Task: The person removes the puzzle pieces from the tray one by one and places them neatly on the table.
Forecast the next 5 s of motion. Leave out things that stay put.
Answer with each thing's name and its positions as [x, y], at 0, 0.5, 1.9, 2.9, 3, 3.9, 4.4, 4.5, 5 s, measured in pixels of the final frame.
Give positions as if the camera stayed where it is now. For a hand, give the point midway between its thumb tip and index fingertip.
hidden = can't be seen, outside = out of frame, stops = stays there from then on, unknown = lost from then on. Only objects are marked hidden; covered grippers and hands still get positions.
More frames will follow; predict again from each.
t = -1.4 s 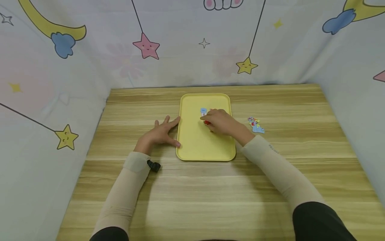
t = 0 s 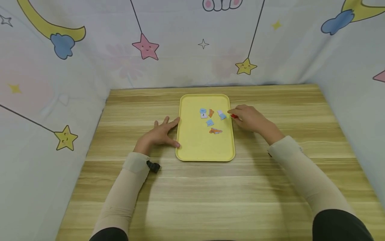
red puzzle piece: [234, 116] [244, 118] [261, 123] [261, 123] [261, 124] hidden hidden hidden hidden
right hand: [227, 116] [237, 117] [254, 122] [254, 123] [254, 123] [246, 126] stops

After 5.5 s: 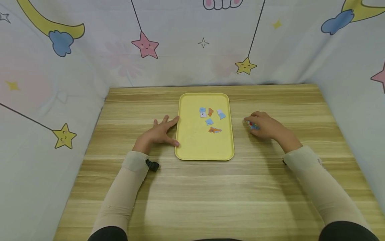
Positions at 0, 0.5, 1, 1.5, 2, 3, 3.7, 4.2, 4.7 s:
right hand: [243, 124] [239, 123] [233, 121] [225, 122] [216, 125] [210, 132] [210, 133] [211, 132] [211, 128]

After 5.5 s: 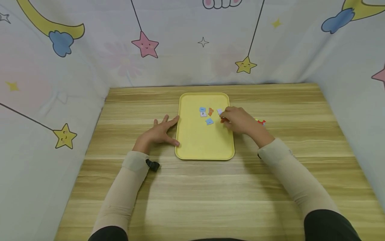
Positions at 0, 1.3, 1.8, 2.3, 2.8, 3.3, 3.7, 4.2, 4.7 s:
long orange puzzle piece: [224, 120] [247, 114] [254, 114] [258, 113] [261, 113] [262, 114] stops
right hand: [219, 122] [240, 115] [247, 115] [251, 114] [254, 114] [256, 114] [257, 115] [254, 118] [253, 122]

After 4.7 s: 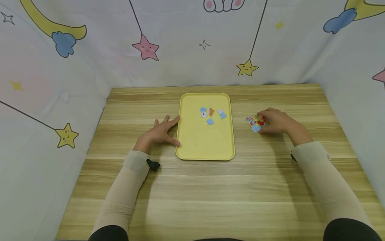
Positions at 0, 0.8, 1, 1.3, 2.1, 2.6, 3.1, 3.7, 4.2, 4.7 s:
right hand: [254, 123] [252, 122] [252, 120] [250, 117] [241, 112] [233, 111] [226, 111] [218, 111] [212, 113] [208, 116]

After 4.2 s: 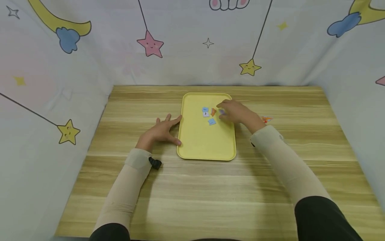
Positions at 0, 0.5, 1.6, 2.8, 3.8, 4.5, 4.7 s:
small orange puzzle piece: [214, 112] [214, 112] [213, 114] [214, 113] [222, 110] [233, 109] [236, 108]
right hand: [215, 112] [210, 115] [211, 116] [212, 116] [219, 113] [229, 112] [232, 112]

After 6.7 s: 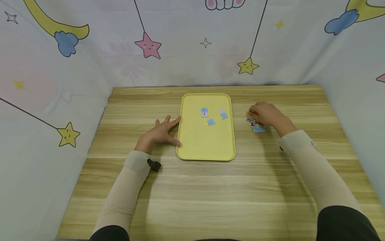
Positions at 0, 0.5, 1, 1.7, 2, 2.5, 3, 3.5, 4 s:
right hand: [246, 115] [246, 114] [246, 115] [250, 115] [250, 116] [249, 117] [254, 115] [253, 117] [247, 124]

